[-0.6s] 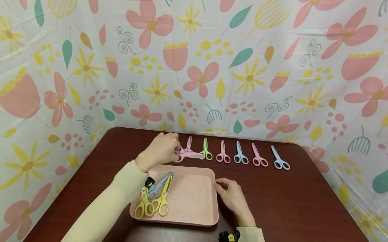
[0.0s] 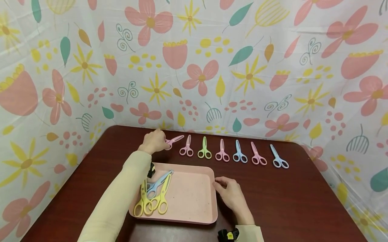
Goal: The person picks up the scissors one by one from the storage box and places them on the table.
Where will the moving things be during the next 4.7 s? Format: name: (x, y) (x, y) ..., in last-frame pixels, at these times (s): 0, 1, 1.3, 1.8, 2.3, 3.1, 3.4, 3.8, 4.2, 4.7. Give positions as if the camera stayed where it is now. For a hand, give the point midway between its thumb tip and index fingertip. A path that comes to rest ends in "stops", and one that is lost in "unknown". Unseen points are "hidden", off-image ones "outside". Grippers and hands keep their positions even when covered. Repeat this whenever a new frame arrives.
left hand: (172, 146) (178, 149) (178, 149) (178, 148) (182, 142) (177, 159) (171, 166) (166, 182) (171, 198) (166, 204)

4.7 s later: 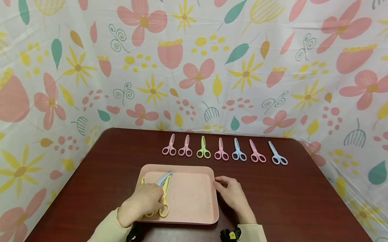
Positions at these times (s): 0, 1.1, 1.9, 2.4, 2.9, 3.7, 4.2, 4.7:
yellow scissors: (164, 196) (173, 200) (173, 197) (170, 188) (162, 173) (148, 146) (147, 146) (151, 145)
left hand: (166, 206) (168, 208) (168, 204) (167, 196) (161, 183) (150, 154) (151, 152) (156, 150)

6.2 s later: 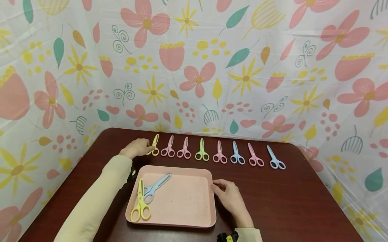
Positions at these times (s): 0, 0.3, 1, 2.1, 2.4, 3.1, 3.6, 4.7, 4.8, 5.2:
blue scissors: (154, 188) (154, 188) (154, 188) (155, 188) (154, 188) (156, 191) (168, 195) (158, 165) (155, 162) (145, 152)
left hand: (158, 149) (161, 153) (161, 171) (154, 195) (156, 196) (156, 196) (164, 197) (155, 172) (153, 170) (142, 162)

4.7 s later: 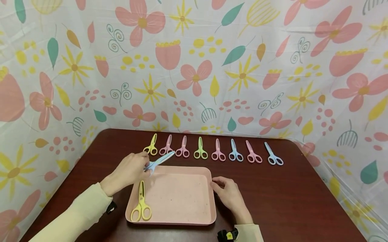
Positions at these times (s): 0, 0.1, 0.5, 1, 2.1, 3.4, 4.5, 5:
blue scissors: (156, 163) (154, 160) (142, 151) (133, 145) (135, 145) stops
left hand: (154, 171) (152, 169) (140, 161) (132, 155) (138, 152) (140, 152) (142, 157) (150, 177)

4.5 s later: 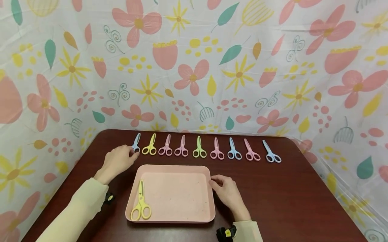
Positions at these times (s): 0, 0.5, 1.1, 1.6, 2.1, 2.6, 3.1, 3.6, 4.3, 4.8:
yellow scissors: (141, 202) (141, 202) (142, 200) (145, 200) (151, 198) (152, 198) (154, 196) (153, 185) (145, 169) (132, 159)
left hand: (141, 157) (149, 177) (149, 209) (149, 211) (150, 207) (149, 207) (150, 204) (150, 196) (145, 179) (132, 170)

